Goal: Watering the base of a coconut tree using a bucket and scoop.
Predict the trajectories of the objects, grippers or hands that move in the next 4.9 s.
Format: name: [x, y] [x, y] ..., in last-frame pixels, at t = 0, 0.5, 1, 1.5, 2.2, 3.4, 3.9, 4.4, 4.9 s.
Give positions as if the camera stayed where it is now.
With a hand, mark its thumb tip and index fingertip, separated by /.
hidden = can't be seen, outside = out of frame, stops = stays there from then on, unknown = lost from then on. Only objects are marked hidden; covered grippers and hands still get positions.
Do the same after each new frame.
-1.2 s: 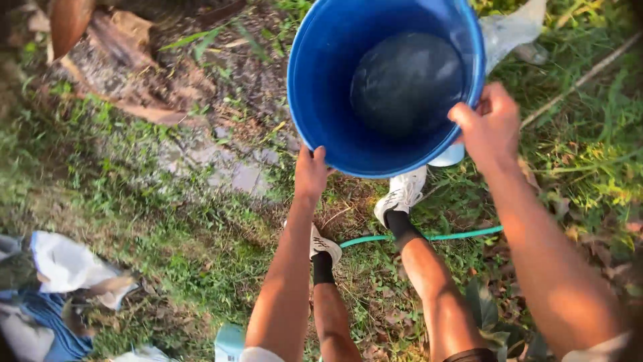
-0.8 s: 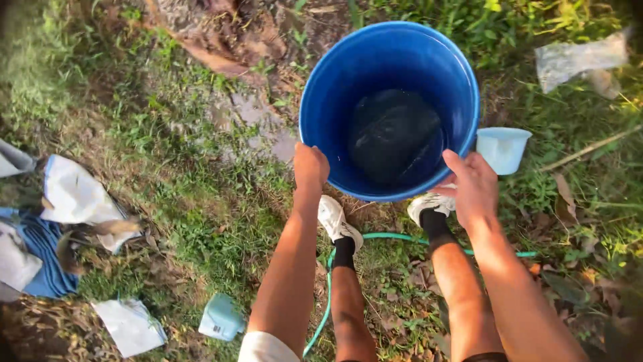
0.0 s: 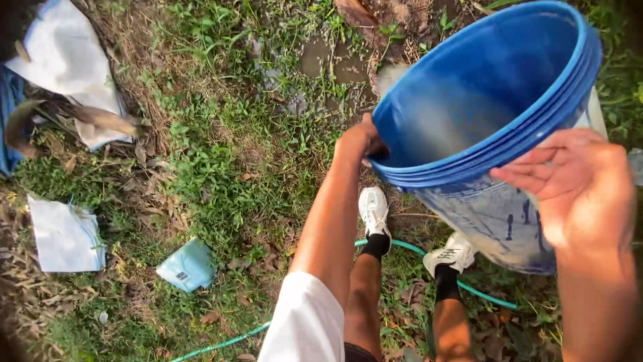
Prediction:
large blue and white plastic bucket: [497, 141] [509, 109] [549, 186] [609, 165] [549, 163] [610, 165] [507, 242] [584, 262] [626, 187]
left hand: [384, 167]/[367, 136] [386, 116]/[369, 80] [432, 166]/[418, 131] [447, 157]/[434, 126] [415, 152]/[402, 115] [454, 152]/[442, 113] [412, 198]/[404, 156] [473, 215]/[466, 178] [474, 218]/[469, 198]
right hand: [590, 155]/[548, 165] [598, 169]/[575, 171] outside/[611, 256] outside [640, 275]/[606, 261] outside [576, 319]/[546, 307] outside/[640, 317] outside

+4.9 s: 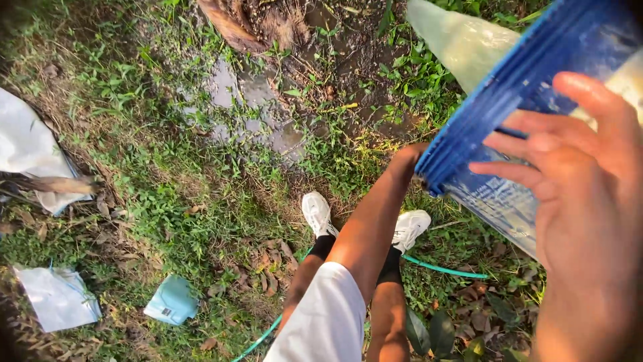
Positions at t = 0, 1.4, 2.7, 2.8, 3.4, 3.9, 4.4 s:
large blue and white plastic bucket: [548, 116] [509, 173] [611, 152] [615, 152] [609, 158] [614, 154] [592, 170]
left hand: [440, 179]/[435, 163] [435, 162]/[410, 172] [582, 107]/[572, 82] [588, 107]/[581, 82] [579, 114]/[573, 86] [584, 112]/[575, 85] [589, 133]/[573, 94]
right hand: [548, 137]/[557, 88] [541, 237]/[538, 238] [618, 198]/[630, 209] [617, 198]/[632, 209] [607, 205]/[626, 219] [610, 200]/[628, 212] [611, 220]/[620, 218]

